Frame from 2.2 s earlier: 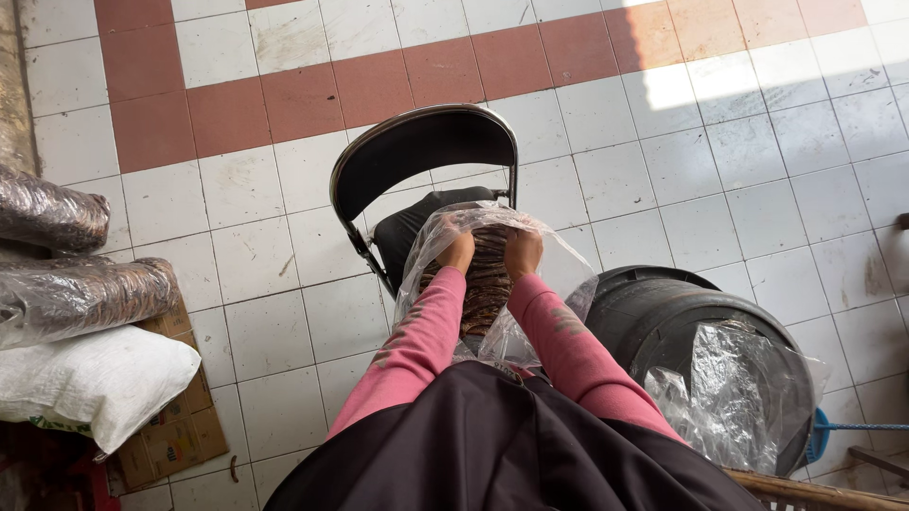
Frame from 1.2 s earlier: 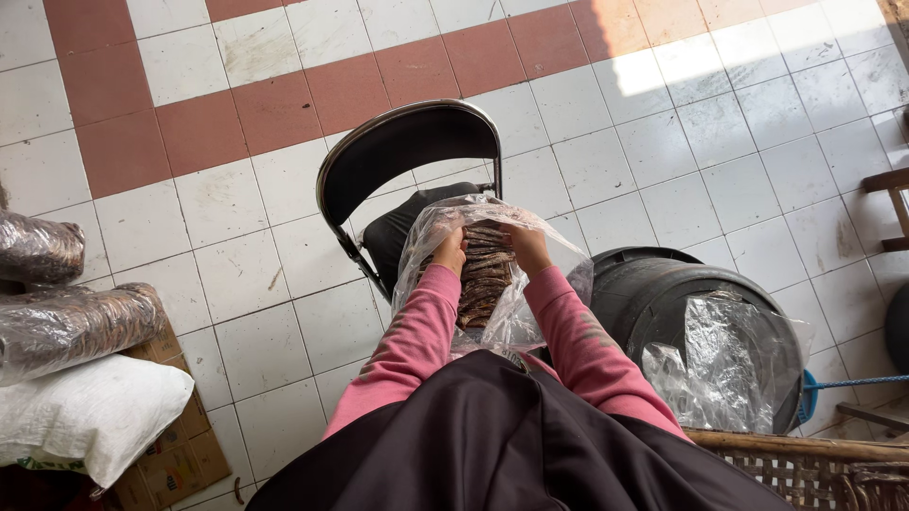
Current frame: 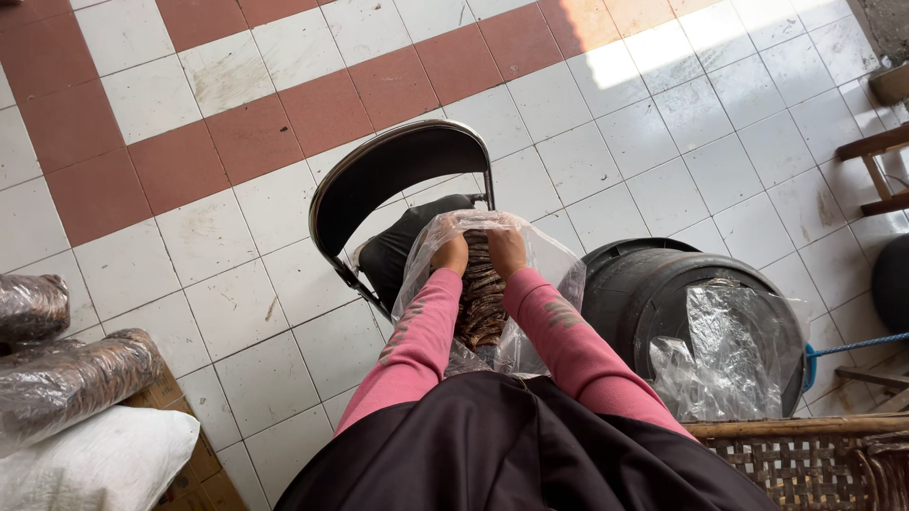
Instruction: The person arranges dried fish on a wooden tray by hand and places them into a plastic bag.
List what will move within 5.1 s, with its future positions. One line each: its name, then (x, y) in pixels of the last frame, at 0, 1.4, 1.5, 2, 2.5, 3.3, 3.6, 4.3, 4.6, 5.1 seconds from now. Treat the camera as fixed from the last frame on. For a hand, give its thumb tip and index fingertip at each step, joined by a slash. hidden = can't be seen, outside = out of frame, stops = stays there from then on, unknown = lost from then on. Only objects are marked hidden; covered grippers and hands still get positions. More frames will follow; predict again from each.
clear plastic bag of dried fish: (484, 291) (622, 220) stops
bunch of brown dried fish strips: hidden outside outside outside outside outside outside (883, 337) outside outside
left hand: (458, 221)/(448, 214) (806, 470)/(839, 451) (831, 507)/(870, 501) outside outside outside outside outside outside outside
right hand: (489, 234)/(485, 232) outside outside outside outside outside outside outside outside outside

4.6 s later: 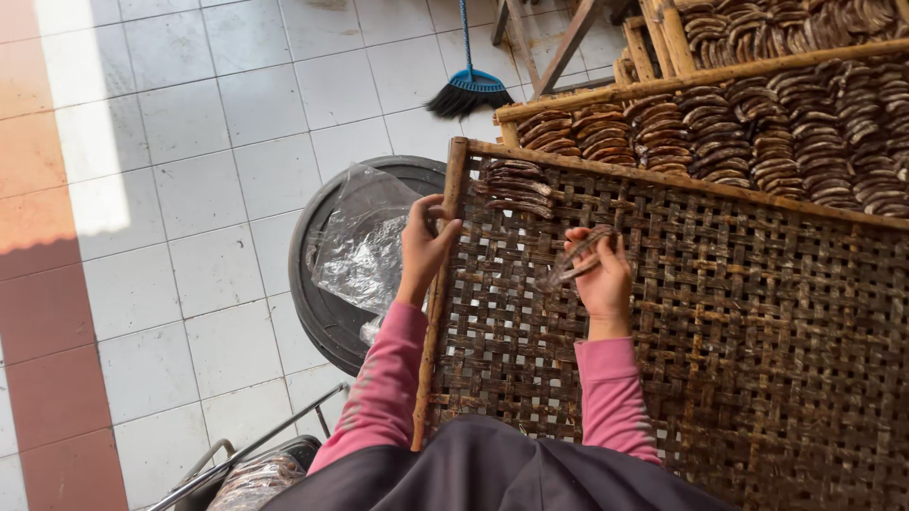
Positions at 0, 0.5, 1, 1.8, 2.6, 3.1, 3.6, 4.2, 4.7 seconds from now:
bunch of brown dried fish strips: (438, 220) (481, 204) (418, 272) (521, 190) (401, 271) (509, 163) (483, 261) (449, 392) (465, 477)
bunch of brown dried fish strips: (575, 260) (610, 308) (508, 200) (626, 333) (509, 212) (560, 389) (563, 390) (545, 385) (472, 467)
left hand: (458, 224)/(441, 199) (485, 209)/(481, 188) (386, 227)/(400, 223) (531, 195)/(539, 176) (381, 233)/(372, 217) (522, 167)/(520, 130) (501, 153)/(513, 127) (458, 390)/(451, 361) (428, 502)/(424, 489)
right hand: (603, 237)/(592, 235) (619, 279)/(617, 272) (490, 205)/(494, 191) (655, 310)/(647, 309) (502, 213)/(504, 204) (588, 365)/(571, 353) (592, 372)/(576, 360) (545, 395)/(542, 382) outside

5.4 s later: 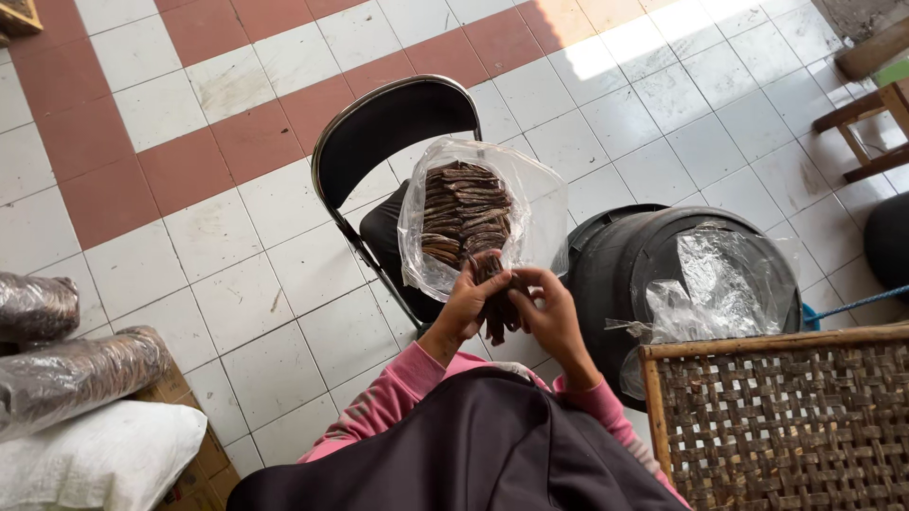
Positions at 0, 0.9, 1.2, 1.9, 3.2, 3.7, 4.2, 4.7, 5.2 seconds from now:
clear plastic bag of dried fish: (474, 216) (474, 216) (474, 216) (474, 216) (474, 216) (426, 199) (426, 197) (423, 184) (423, 184)
bunch of brown dried fish strips: (493, 295) (464, 209) (464, 203) (461, 201) (435, 222) (465, 281) (459, 283) (405, 235) (405, 236)
left hand: (502, 272)/(498, 253) (467, 183)/(459, 180) (466, 180)/(455, 178) (466, 176)/(465, 175) (457, 211)/(434, 188) (472, 305)/(465, 275) (467, 295)/(467, 268) (412, 217)/(395, 205) (410, 217)/(390, 204)
right hand: (513, 298)/(516, 278) (480, 147)/(480, 137) (486, 138)/(481, 131) (480, 174)/(467, 166) (469, 187)/(464, 174) (449, 243)/(438, 232) (450, 252)/(447, 237) (430, 252)/(430, 233) (422, 235)/(417, 219)

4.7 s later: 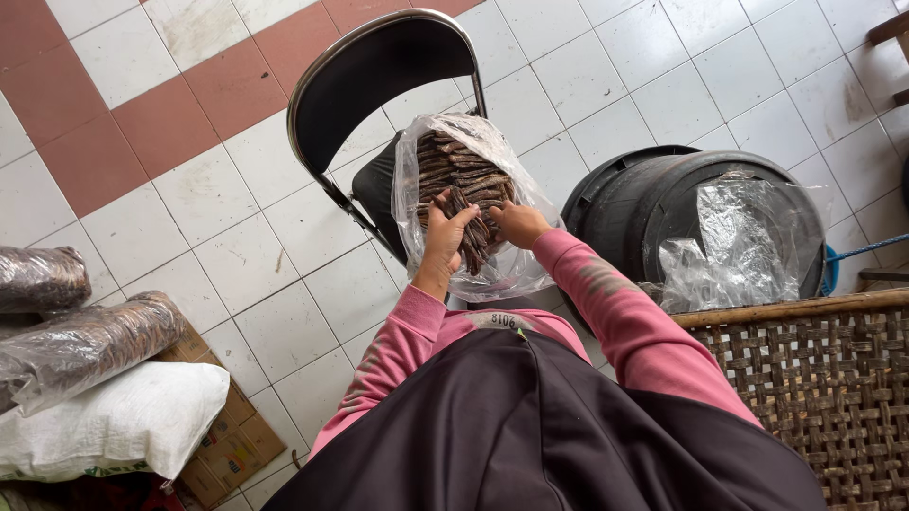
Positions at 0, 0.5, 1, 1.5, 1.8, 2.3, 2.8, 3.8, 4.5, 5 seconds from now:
bunch of brown dried fish strips: (467, 229) (468, 228) (460, 225) (459, 228) (457, 231) (461, 233) (454, 225) (460, 220) (477, 218) (483, 219)
left hand: (474, 209)/(456, 194) (472, 208)/(451, 192) (469, 210)/(447, 190) (468, 211)/(447, 193) (469, 214)/(449, 195) (472, 210)/(454, 195) (462, 199)/(441, 191) (466, 201)/(443, 189) (484, 193)/(461, 182) (484, 193)/(467, 185)
right hand: (498, 238)/(498, 216) (485, 230)/(480, 211) (500, 219)/(494, 209) (508, 237)/(508, 226) (515, 239)/(516, 214) (508, 216)/(511, 206) (505, 218)/(491, 202) (503, 201)/(499, 195) (519, 204)/(515, 202) (529, 199)/(528, 198)

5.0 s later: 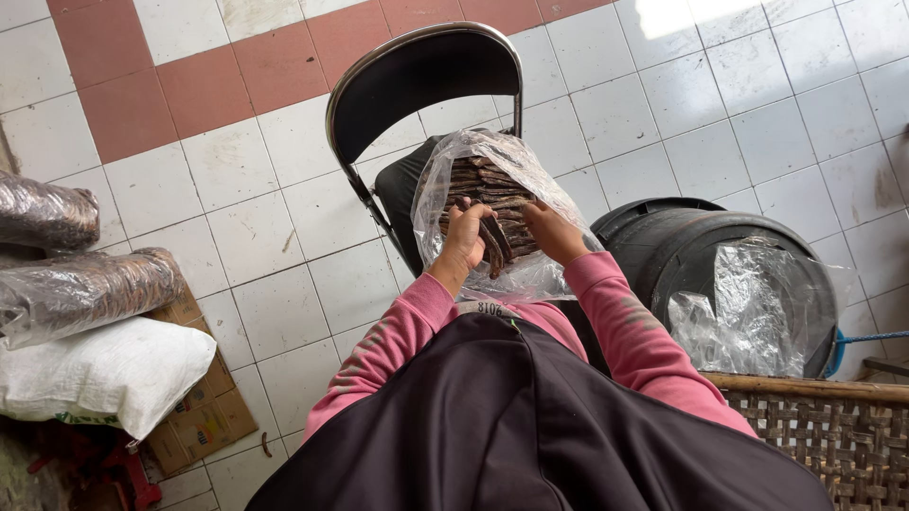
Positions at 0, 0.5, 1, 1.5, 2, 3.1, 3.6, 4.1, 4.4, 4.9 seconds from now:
clear plastic bag of dried fish: (494, 212) (494, 212) (494, 212) (494, 212) (494, 212) (494, 212) (494, 212) (494, 212) (494, 212) (483, 231)
bunch of brown dried fish strips: (486, 236) (487, 224) (481, 230) (477, 237) (481, 226) (477, 221) (486, 217) (489, 222) (487, 199) (489, 251)
left hand: (490, 211)/(474, 201) (502, 203)/(484, 195) (487, 202)/(475, 197) (489, 210)/(480, 205) (483, 204)/(465, 197) (470, 199)/(472, 198) (489, 203)/(476, 193) (484, 202)/(473, 192) (489, 185)/(481, 177) (554, 304)/(538, 276)
right hand: (532, 222)/(531, 221) (509, 220)/(505, 205) (511, 217)/(507, 202) (524, 207)/(518, 201) (534, 219)/(533, 212) (530, 223)/(521, 209) (504, 217)/(498, 205) (528, 222)/(519, 204) (508, 215)/(505, 199) (517, 239)/(508, 223)

